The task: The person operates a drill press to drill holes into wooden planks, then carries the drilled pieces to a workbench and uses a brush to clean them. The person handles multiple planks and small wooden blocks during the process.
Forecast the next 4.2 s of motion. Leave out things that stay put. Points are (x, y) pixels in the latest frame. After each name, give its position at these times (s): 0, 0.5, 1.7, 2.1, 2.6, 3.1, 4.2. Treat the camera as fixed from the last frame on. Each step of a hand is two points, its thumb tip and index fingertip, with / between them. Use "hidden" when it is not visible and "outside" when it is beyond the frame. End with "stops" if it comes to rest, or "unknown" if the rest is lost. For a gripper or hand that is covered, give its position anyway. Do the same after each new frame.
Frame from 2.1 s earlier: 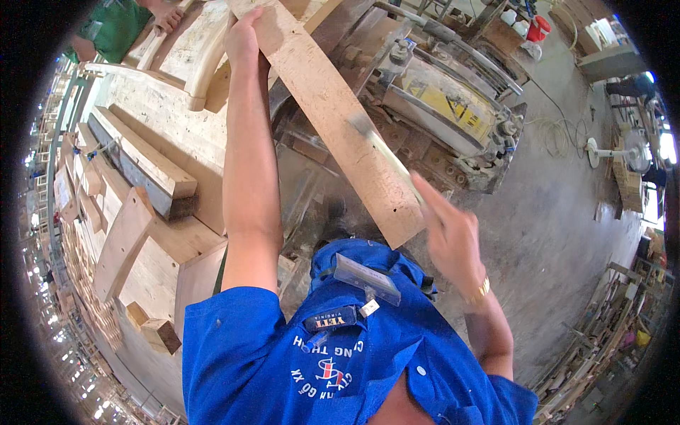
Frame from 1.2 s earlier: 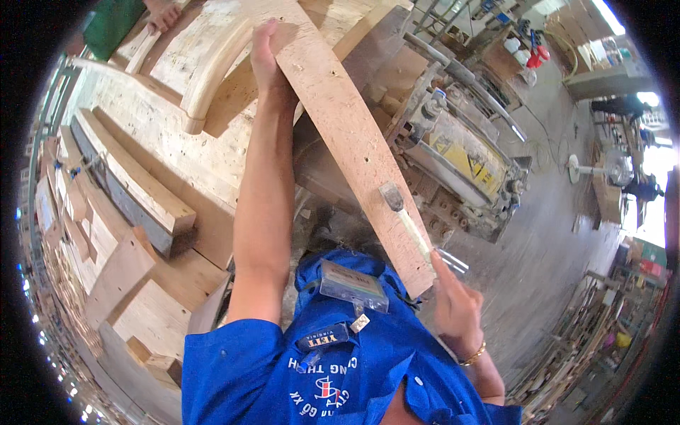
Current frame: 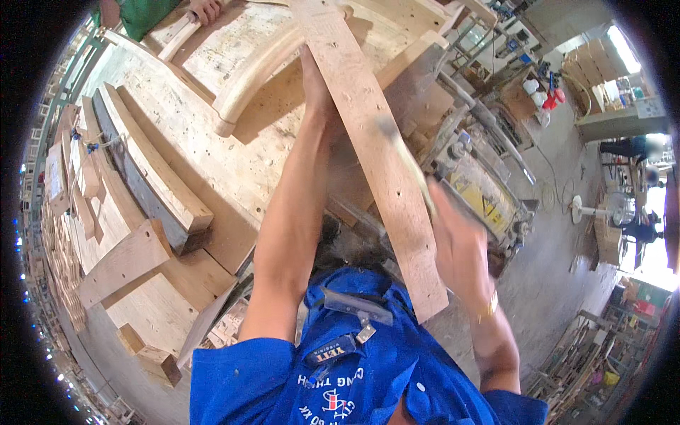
long curved wooden plank: (372, 143) (365, 140) (369, 131) (371, 133) (377, 137) (365, 153) (408, 186)
small hammer with pale handle: (412, 167) (413, 186) (380, 101) (356, 52) (381, 3) (492, 272) (477, 300)
left hand: (298, 45)/(333, 34) (297, 48)/(331, 36) (297, 47)/(339, 32) (307, 52)/(347, 37) (306, 45)/(347, 31) (297, 49)/(335, 44) (414, 163)/(404, 126)
right hand: (436, 216)/(429, 186) (438, 216)/(433, 180) (407, 133)/(397, 99) (383, 78)/(379, 59) (396, 25)/(393, 13) (475, 300)/(470, 301) (452, 325)/(451, 311)

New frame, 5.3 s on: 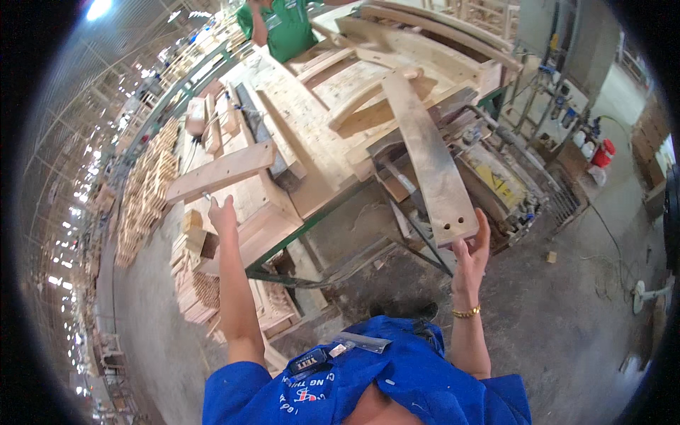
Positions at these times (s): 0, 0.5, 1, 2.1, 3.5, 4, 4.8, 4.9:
long curved wooden plank: (427, 154) (447, 198) (560, 260) (363, 253) (418, 174) (419, 163) (388, 155) (388, 154)
small hammer with pale handle: (209, 200) (221, 206) (221, 206) (221, 206) (221, 206) (221, 206) (402, 166) (406, 164)
left hand: (227, 197)/(213, 191) (399, 214)/(417, 169) (483, 208)/(529, 188) (336, 282)/(378, 281) (419, 191)/(433, 195) (267, 173)/(265, 170) (416, 162)/(417, 157) (414, 161)/(416, 155)
right hand: (451, 237)/(474, 211) (485, 295)/(492, 280) (594, 358)/(604, 317) (434, 109)/(438, 108) (458, 258)/(464, 215) (458, 257)/(473, 221) (425, 212)/(423, 182) (423, 207)/(421, 179)

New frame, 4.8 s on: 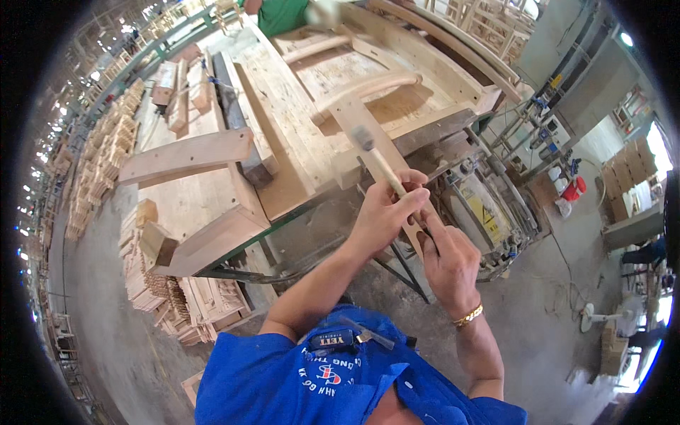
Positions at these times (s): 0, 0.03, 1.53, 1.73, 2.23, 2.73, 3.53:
long curved wooden plank: (393, 175) (391, 174) (386, 149) (388, 150) (389, 160) (394, 168) (395, 167)
small hammer with pale handle: (391, 178) (395, 177) (365, 133) (362, 142) (370, 142) (375, 138) (373, 125)
left hand: (424, 192)/(423, 183) (422, 190)/(421, 180) (346, 105)/(377, 106) (346, 105)/(375, 106) (346, 106)/(375, 106) (349, 107)/(377, 107) (351, 108)/(380, 109)
right hand: (422, 244)/(426, 213) (420, 237)/(424, 208) (386, 175)/(388, 164) (377, 172)/(378, 157) (393, 171)/(393, 158) (406, 175)/(407, 165) (392, 155)/(394, 140)

